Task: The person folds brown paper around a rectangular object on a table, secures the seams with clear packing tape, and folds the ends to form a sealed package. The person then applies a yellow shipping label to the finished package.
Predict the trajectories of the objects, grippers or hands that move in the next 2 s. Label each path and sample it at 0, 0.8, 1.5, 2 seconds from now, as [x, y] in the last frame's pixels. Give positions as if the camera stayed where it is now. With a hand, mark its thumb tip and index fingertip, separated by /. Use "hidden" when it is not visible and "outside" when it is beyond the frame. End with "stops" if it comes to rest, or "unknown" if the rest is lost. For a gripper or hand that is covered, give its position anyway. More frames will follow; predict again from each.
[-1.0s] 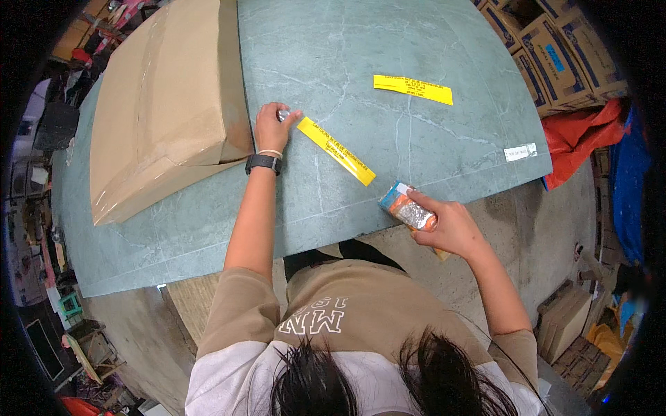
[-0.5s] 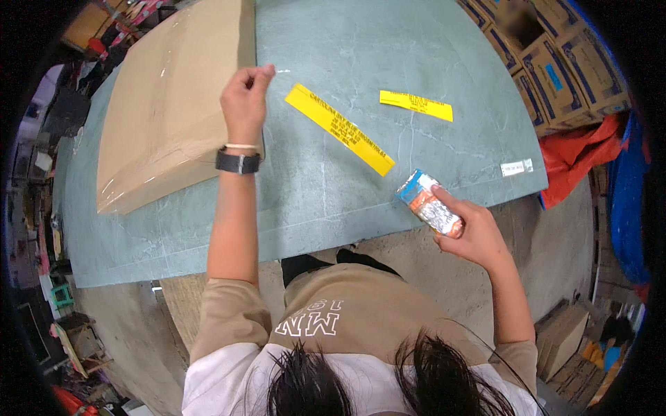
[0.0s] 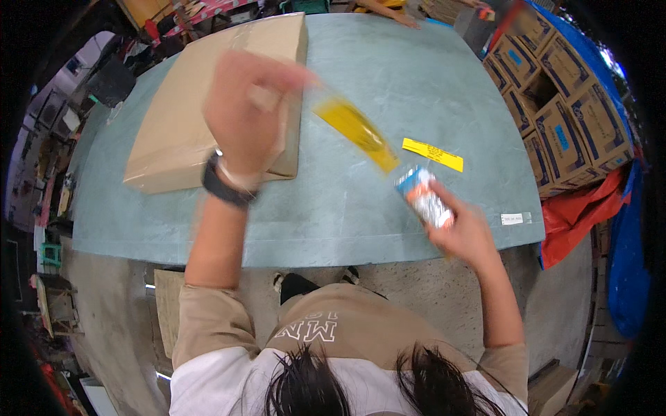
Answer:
yellow shipping label with clear tape: [356, 134] [155, 225] [139, 236] [180, 204]
orange and blue tape dispenser: [425, 198] [411, 163] stops
left hand: [305, 70]/[300, 69] [118, 228]/[106, 219] [133, 207]/[124, 191] [177, 231]/[187, 220]
right hand: [436, 226]/[438, 183] [189, 231]/[196, 225] [136, 211]/[140, 190] [192, 167]/[195, 162]

